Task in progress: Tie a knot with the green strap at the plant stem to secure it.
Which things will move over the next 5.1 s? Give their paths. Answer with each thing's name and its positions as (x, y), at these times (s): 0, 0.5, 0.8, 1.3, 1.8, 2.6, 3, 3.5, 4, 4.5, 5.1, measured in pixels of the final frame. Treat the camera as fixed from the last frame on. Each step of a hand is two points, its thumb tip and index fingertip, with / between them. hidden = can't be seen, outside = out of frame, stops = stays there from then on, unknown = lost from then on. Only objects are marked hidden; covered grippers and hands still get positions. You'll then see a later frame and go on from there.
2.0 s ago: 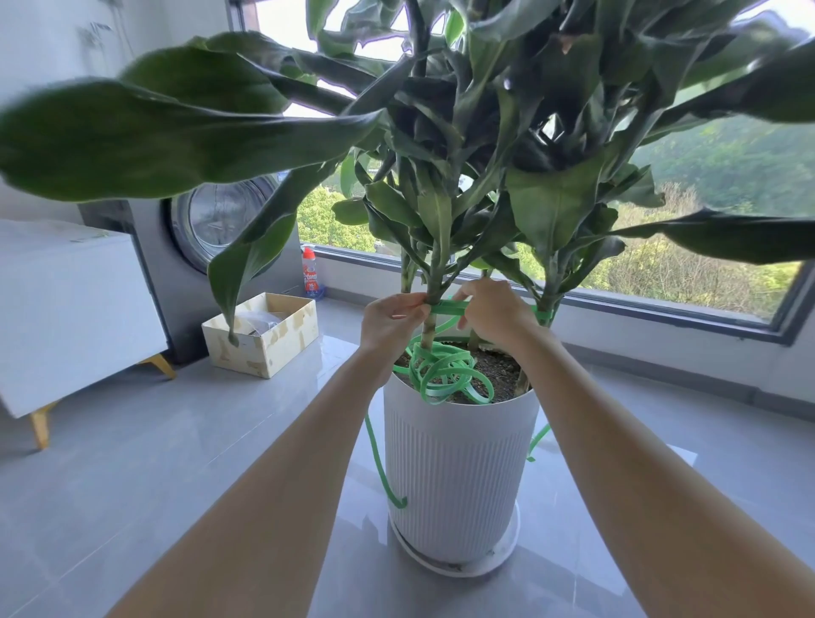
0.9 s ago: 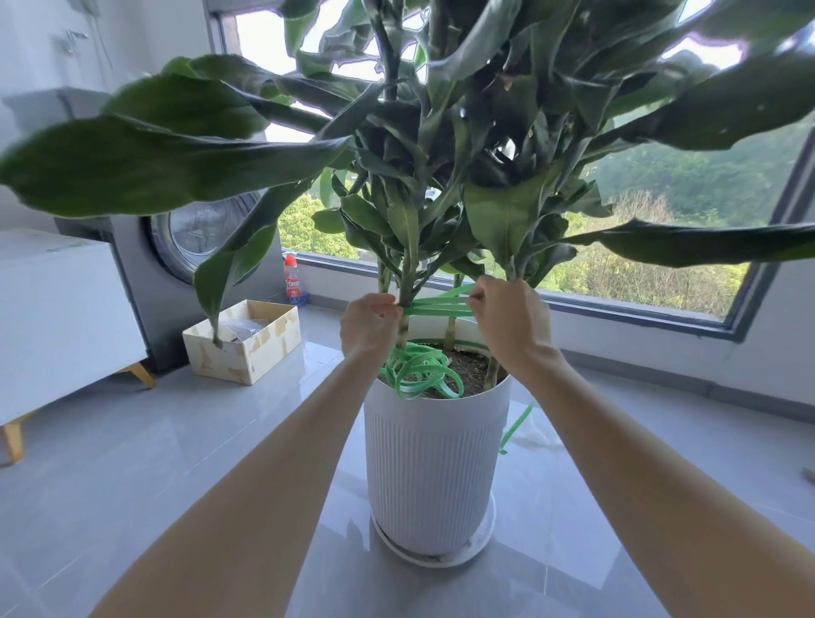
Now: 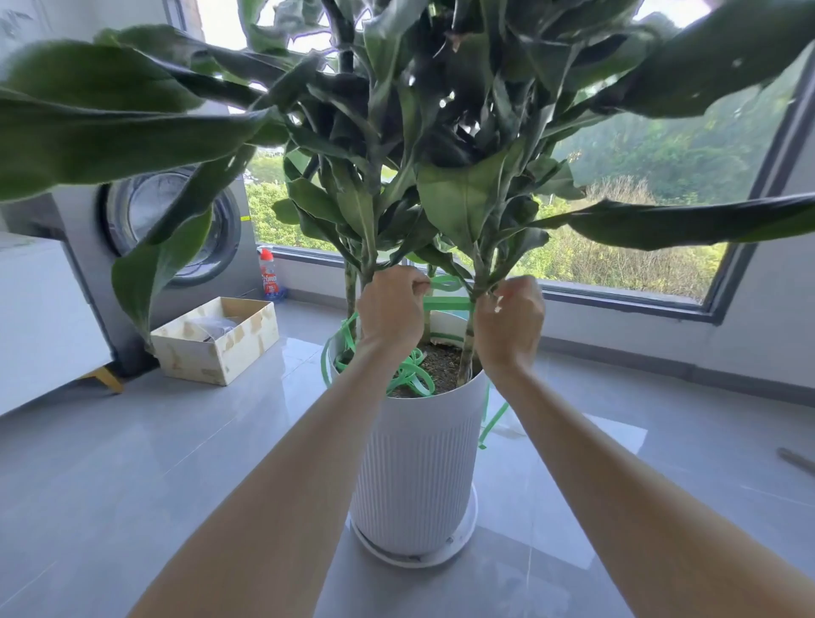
left hand: (424, 280)/(429, 279) (413, 282)/(425, 280) (413, 290)/(434, 282) (424, 281)/(437, 284) (422, 283)/(434, 285) (414, 287)/(430, 278) (414, 289)/(433, 284) (403, 294)/(425, 293) (400, 289)/(417, 283) stops
right hand: (494, 299)/(496, 293) (485, 300)/(469, 302) (490, 281)/(463, 289) (480, 290)/(458, 284) (479, 295)/(481, 288) (483, 295)/(491, 292) (484, 299)/(495, 298) (482, 293)/(492, 292) (487, 297)/(498, 298) (488, 298)/(499, 300) (491, 304)/(502, 307)

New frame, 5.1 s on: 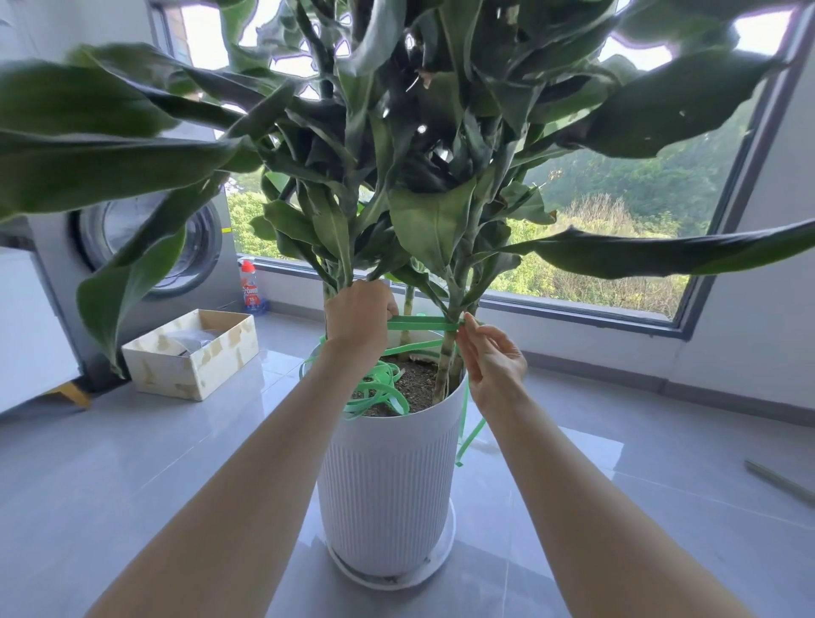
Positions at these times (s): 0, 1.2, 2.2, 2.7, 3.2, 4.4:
green strap: (382, 380) (369, 381) (370, 394) (342, 389) (378, 410) (359, 382)
left hand: (375, 305)/(391, 303) (354, 306)/(365, 290) (362, 349)/(367, 372) (470, 357)/(448, 357) (420, 360)/(419, 368) (339, 326)/(334, 332)
right hand: (462, 324)/(472, 327) (455, 341)/(455, 359) (454, 404)/(440, 438) (418, 448)/(402, 477) (406, 452)/(399, 482) (440, 404)/(423, 373)

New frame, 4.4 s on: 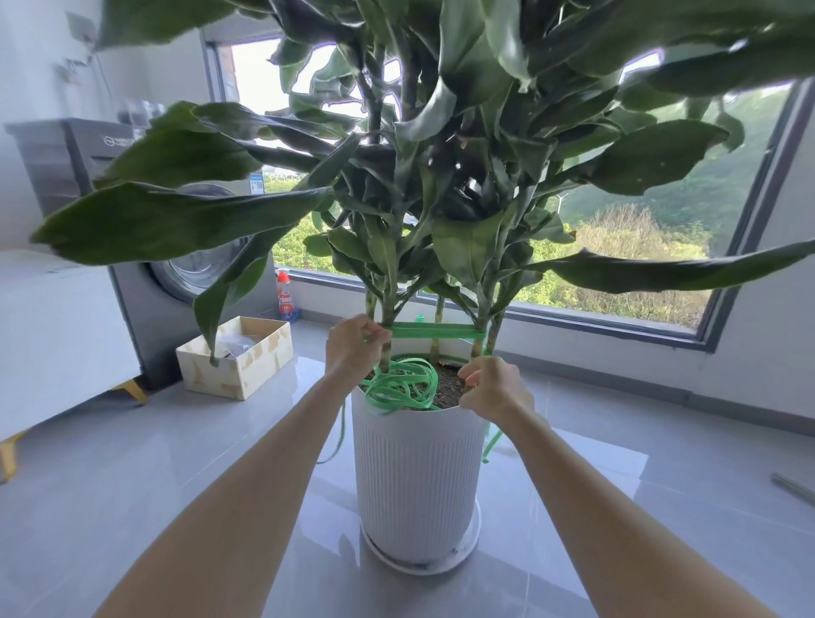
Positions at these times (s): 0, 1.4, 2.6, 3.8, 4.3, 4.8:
left hand: (387, 331)/(383, 335) (395, 346)/(388, 350) (384, 329)/(378, 335) (377, 330)/(373, 333) (375, 327)/(374, 328) (375, 328)/(370, 324)
right hand: (473, 400)/(458, 373) (457, 344)/(458, 326) (449, 331)/(444, 331) (400, 331)/(400, 327) (403, 336)/(399, 328) (420, 342)/(429, 331)

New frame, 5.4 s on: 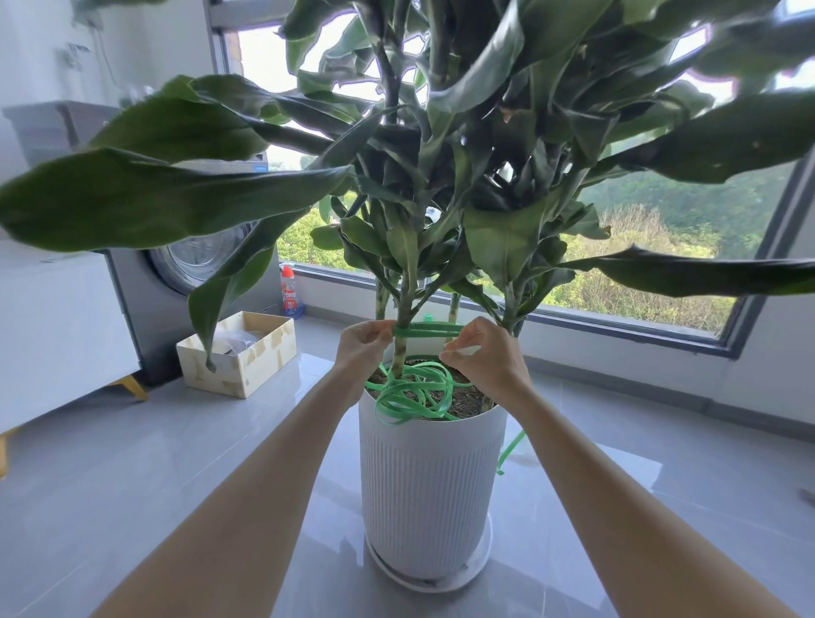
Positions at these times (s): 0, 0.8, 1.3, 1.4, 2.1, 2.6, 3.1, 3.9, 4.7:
green strap: (415, 384) (415, 386) (417, 385) (417, 384) (417, 384) (417, 384) (418, 386) (417, 386) (441, 407)
left hand: (391, 332)/(397, 324) (389, 327)/(398, 323) (395, 324)/(399, 322) (396, 323)/(399, 322) (397, 323)/(400, 322) (395, 322)/(399, 321) (395, 323)/(399, 320) (392, 324)/(395, 320) (491, 348)/(486, 327)
right hand: (446, 353)/(457, 346) (516, 323)/(483, 330) (499, 327)/(491, 332) (498, 324)/(493, 334) (518, 325)/(512, 323) (519, 328)/(513, 323) (516, 332)/(519, 322) (514, 338)/(513, 331) (539, 378)/(515, 337)

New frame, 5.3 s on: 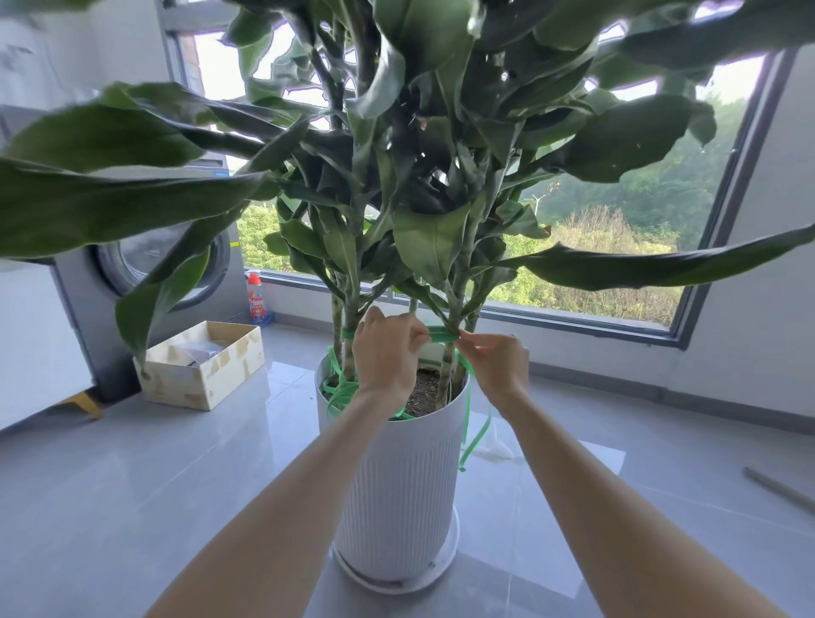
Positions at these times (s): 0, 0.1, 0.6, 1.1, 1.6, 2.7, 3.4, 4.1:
green strap: (346, 392) (346, 392) (344, 392) (345, 393) (343, 391) (371, 386) stops
left hand: (425, 326)/(423, 326) (424, 324)/(422, 322) (427, 320)/(428, 321) (435, 324)/(434, 322) (432, 324)/(436, 318) (347, 380)/(363, 376) (311, 410)/(327, 398) (346, 420)/(350, 423)
right hand: (460, 335)/(465, 330) (458, 333)/(466, 330) (452, 331)/(463, 331) (452, 329)/(462, 329) (451, 331)/(462, 328) (464, 408)/(447, 386) (394, 438)/(398, 404) (429, 432)/(432, 407)

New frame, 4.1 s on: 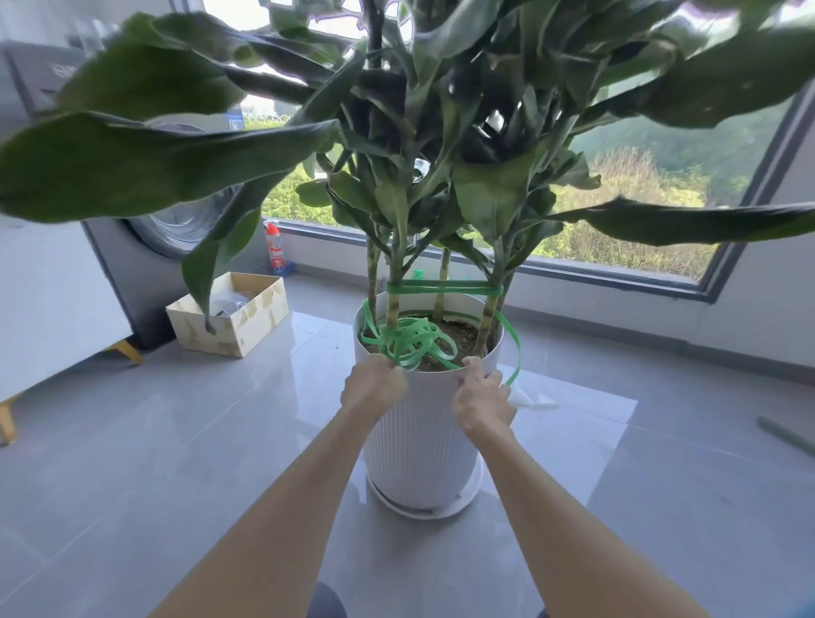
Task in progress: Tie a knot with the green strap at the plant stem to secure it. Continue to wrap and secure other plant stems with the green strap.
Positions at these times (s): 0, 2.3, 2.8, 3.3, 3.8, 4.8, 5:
green strap: (411, 339) (411, 339) (411, 339) (411, 339) (411, 339) (440, 348) (472, 358)
leafy plant in white ribbed pot: (424, 404) (447, 407) (453, 411) (456, 419) (464, 419) (477, 444) (477, 444)
right hand: (468, 382)/(470, 359) (476, 381)/(481, 363) (466, 379)/(484, 375) (447, 380)/(462, 372) (458, 381)/(462, 383) (498, 378)/(490, 356) (513, 368)/(509, 339)

